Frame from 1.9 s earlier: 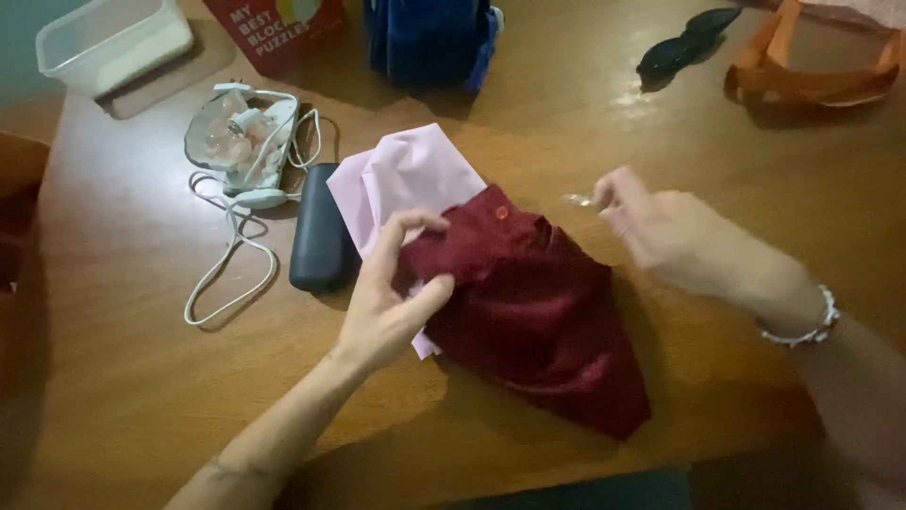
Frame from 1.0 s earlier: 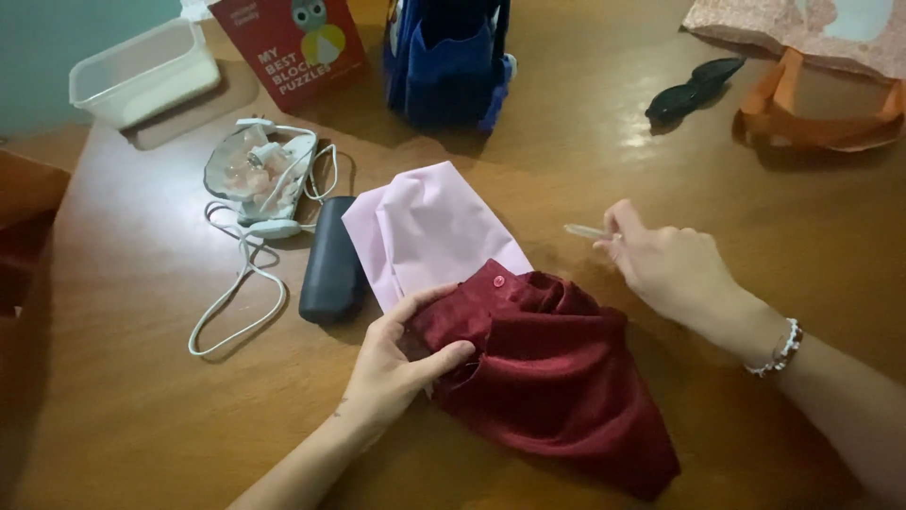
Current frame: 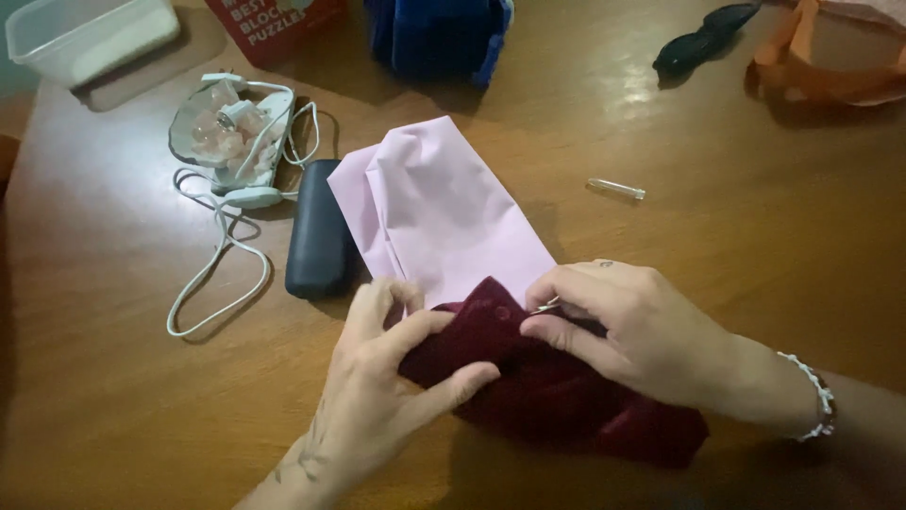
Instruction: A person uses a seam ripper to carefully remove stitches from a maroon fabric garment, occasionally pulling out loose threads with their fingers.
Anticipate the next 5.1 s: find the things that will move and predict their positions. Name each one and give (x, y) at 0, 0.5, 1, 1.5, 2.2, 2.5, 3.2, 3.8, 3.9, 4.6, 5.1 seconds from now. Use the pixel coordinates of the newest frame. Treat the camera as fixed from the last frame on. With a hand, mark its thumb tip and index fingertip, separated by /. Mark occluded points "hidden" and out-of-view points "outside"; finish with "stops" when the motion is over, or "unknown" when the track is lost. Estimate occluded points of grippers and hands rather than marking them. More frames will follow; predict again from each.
maroon satin garment: (545, 382) (529, 358) (422, 285) (482, 267) (483, 304) (555, 339) (494, 310) (469, 308) (468, 305) (450, 313) (438, 315)
seam ripper: (546, 306) (590, 262) (635, 215) (683, 167) hidden hidden (604, 257) (554, 319) hidden hidden hidden
left hand: (489, 374)/(463, 321) (436, 316)/(465, 303) (301, 256)/(290, 216) (293, 239)/(250, 209) (405, 322)/(388, 317) (406, 396)/(376, 383) (460, 347)/(454, 345) (520, 419)/(513, 366) (499, 381)/(494, 365) (433, 351)/(460, 344) (500, 418)/(525, 365)
right hand: (530, 332)/(536, 315) (595, 273)/(576, 297) (648, 263)/(595, 244) (651, 243)/(706, 221) (653, 266)/(663, 259) (656, 225)/(681, 200) (637, 349)/(637, 299) (525, 361)/(561, 350) (536, 352)/(584, 333) (550, 316)/(613, 312) (535, 366)/(602, 366)

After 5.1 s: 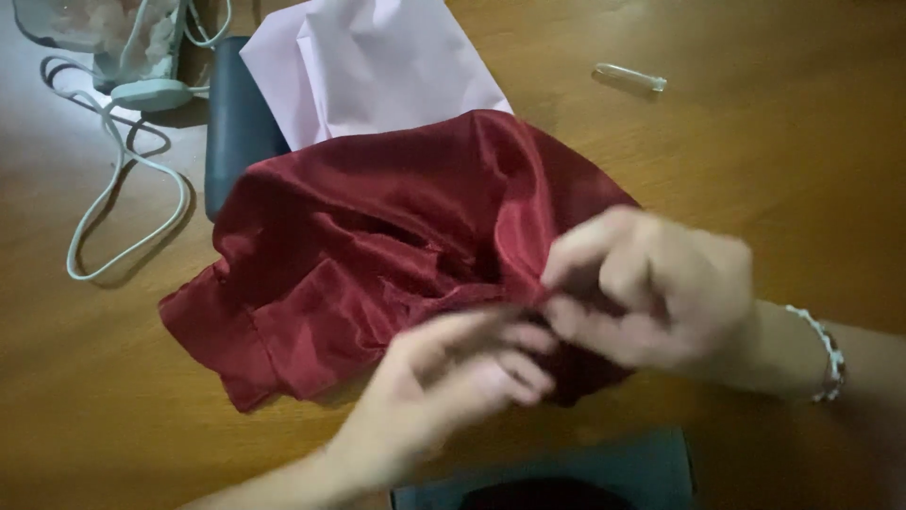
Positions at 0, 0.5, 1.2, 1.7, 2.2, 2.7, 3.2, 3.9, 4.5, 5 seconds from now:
maroon satin garment: (418, 248) (430, 281) (569, 219) (598, 245) (525, 225) (531, 238) (604, 229) (667, 272) (671, 263) (650, 254)
seam ripper: hidden hidden hidden hidden hidden (578, 356) (694, 214) (698, 231) (701, 243) (572, 180)
left hand: (503, 381)/(532, 309) (396, 313)/(408, 286) (356, 361)/(381, 305) (487, 290)/(503, 271) (408, 272)/(424, 259) (401, 302)/(439, 299) (465, 324)/(478, 320) (576, 278)/(613, 265) (618, 354)/(619, 325) (548, 316)/(522, 357)
right hand: (548, 312)/(641, 313) (534, 207)/(627, 233) (787, 169)/(872, 180) (683, 289)/(644, 325) (535, 245)/(514, 263) (523, 407)/(564, 332) (636, 267)/(689, 271) (668, 300)/(720, 290) (661, 287)/(709, 294) (548, 237)/(598, 222)

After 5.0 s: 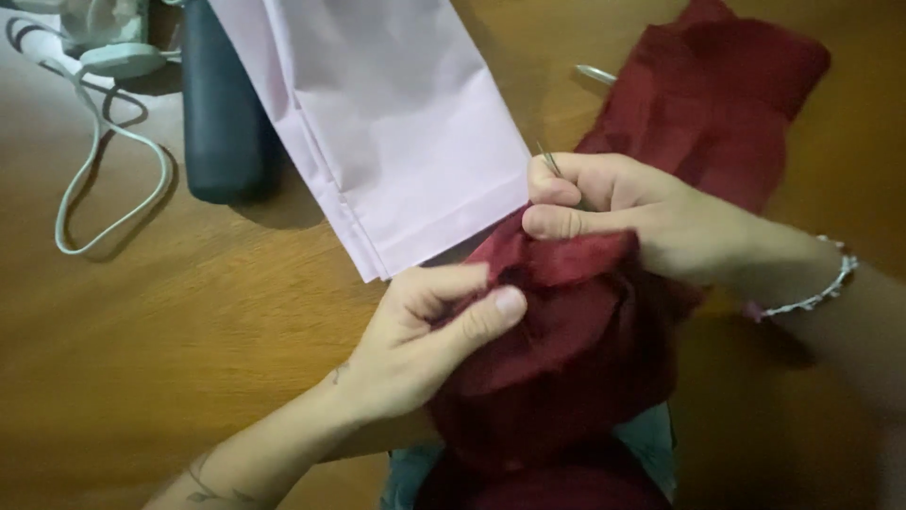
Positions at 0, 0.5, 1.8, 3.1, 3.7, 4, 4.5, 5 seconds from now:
maroon satin garment: (623, 241) (610, 233) (564, 190) (575, 187) (576, 191) (578, 190) (585, 193) (584, 198)
seam ripper: (549, 162) hidden (569, 362) (556, 334) (552, 341) (552, 344) (550, 349) (549, 383)
left hand: (518, 304)/(493, 343) (527, 332)/(538, 332) (490, 319)/(529, 314) (491, 305)/(522, 306) (488, 308)/(518, 313) (495, 305)/(523, 310) (502, 305)/(524, 311) (503, 299)/(487, 324)
right hand: (525, 220)/(575, 204) (543, 201)/(543, 239) (588, 360)/(569, 323) (588, 339)/(557, 292) (582, 340)/(560, 302) (580, 342)/(560, 308) (601, 355)/(561, 319) (597, 382)/(560, 346)

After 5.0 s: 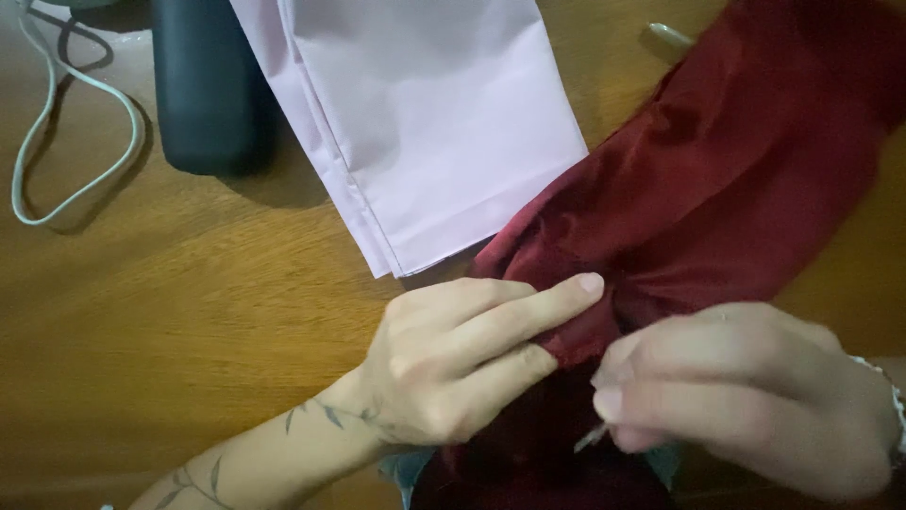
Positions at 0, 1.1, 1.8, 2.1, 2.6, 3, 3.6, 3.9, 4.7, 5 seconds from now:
seam ripper: (595, 435) (628, 387) (608, 387) (609, 383) (598, 391) (635, 397) (605, 366) (603, 370) (637, 361) hidden
left hand: (554, 343)/(525, 360) (565, 391)/(577, 399) (583, 399)/(576, 399) (580, 397)/(578, 396) (580, 391)/(586, 383) (576, 370)/(572, 368) (578, 385)/(583, 380) (580, 385)/(586, 381) (579, 377)/(585, 378) (577, 352)/(572, 350)
right hand: (654, 439)/(613, 395) (645, 357)/(635, 361) (632, 361)/(616, 353) (633, 357)/(613, 350) (643, 383)/(608, 359) (652, 412)/(674, 374) (645, 352)/(618, 338) (640, 359)/(614, 342) (669, 295)/(659, 330) (590, 394)/(597, 322)

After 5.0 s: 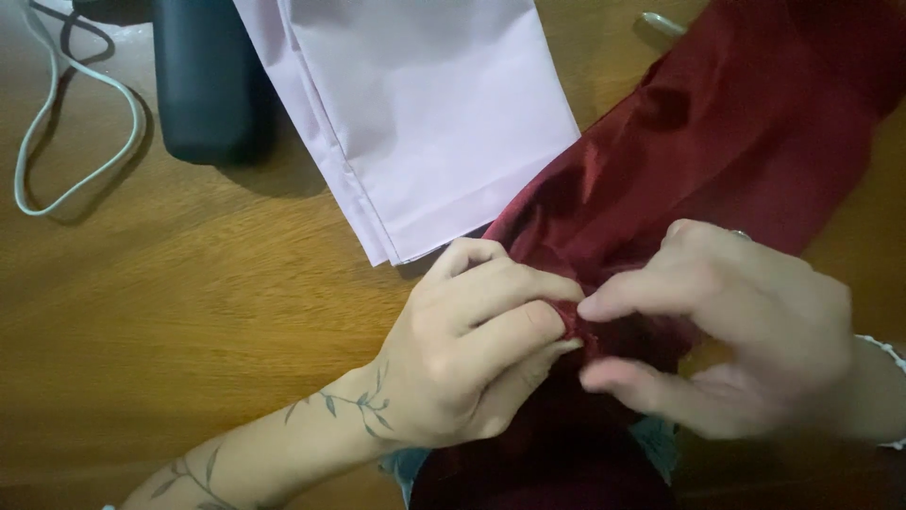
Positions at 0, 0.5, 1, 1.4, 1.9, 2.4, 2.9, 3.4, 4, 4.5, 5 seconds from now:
maroon satin garment: (665, 213) (664, 215) (663, 242) (701, 246) (688, 197) (683, 164) (687, 166) (684, 169) stops
left hand: (568, 335)/(563, 333) (566, 327)/(555, 328) (538, 312)/(531, 346) (564, 324)/(560, 354) (572, 332)/(584, 344) (587, 351)/(577, 337) (588, 354)/(577, 339) (586, 350)/(573, 345) (584, 353)/(560, 339) (587, 353)/(563, 344) (587, 356)/(568, 343)
right hand: (582, 377)/(589, 306) (648, 326)/(712, 354) (657, 183)/(665, 186) outside (690, 171)/(624, 138) (638, 318)/(608, 304) (632, 311)/(607, 294) (641, 267)/(635, 298) (654, 296)/(615, 300) (663, 292)/(614, 299) (623, 268)/(618, 309)

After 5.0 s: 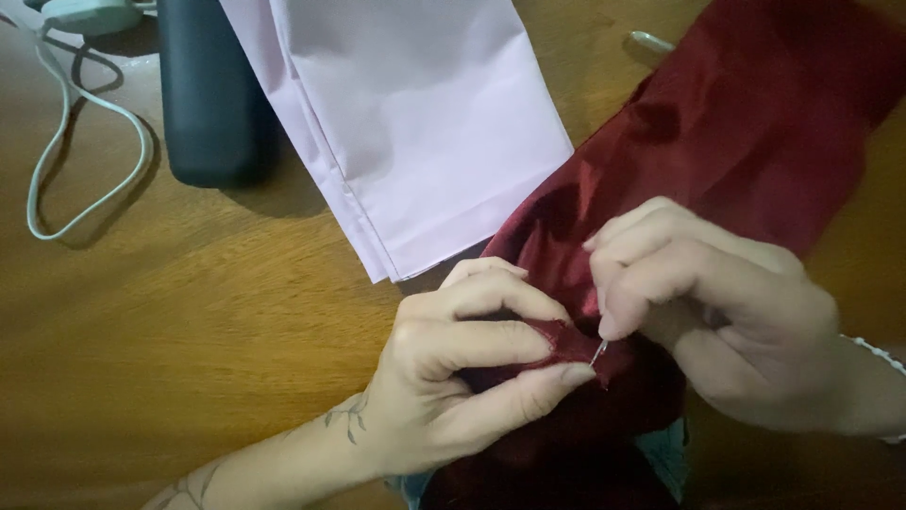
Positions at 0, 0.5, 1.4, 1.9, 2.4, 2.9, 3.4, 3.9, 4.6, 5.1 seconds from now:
maroon satin garment: (672, 198) (669, 203) (663, 206) (665, 209) (665, 210) (665, 215) (625, 240) (650, 233) (653, 243) (657, 242)
seam ripper: (600, 350) (618, 325) (602, 346) (602, 344) (600, 358) (614, 376) (758, 445) (647, 335) (601, 356) (600, 357)
left hand: (584, 379)/(566, 366) (574, 369)/(565, 359) (577, 367)/(578, 348) (580, 368)/(576, 351) (573, 369)/(574, 357) (569, 372)/(568, 363) (516, 288)/(524, 280) (562, 377)/(565, 356) (555, 359)/(558, 345) (554, 358)/(558, 346)
right hand: (619, 291)/(615, 331) (627, 281)/(603, 287) (647, 325)/(608, 322) (641, 331)/(607, 327) (642, 316)/(600, 327) (624, 300)/(614, 346) (740, 400)/(743, 411) (667, 307)/(641, 293) (630, 318)/(632, 336) (662, 311)/(626, 329)

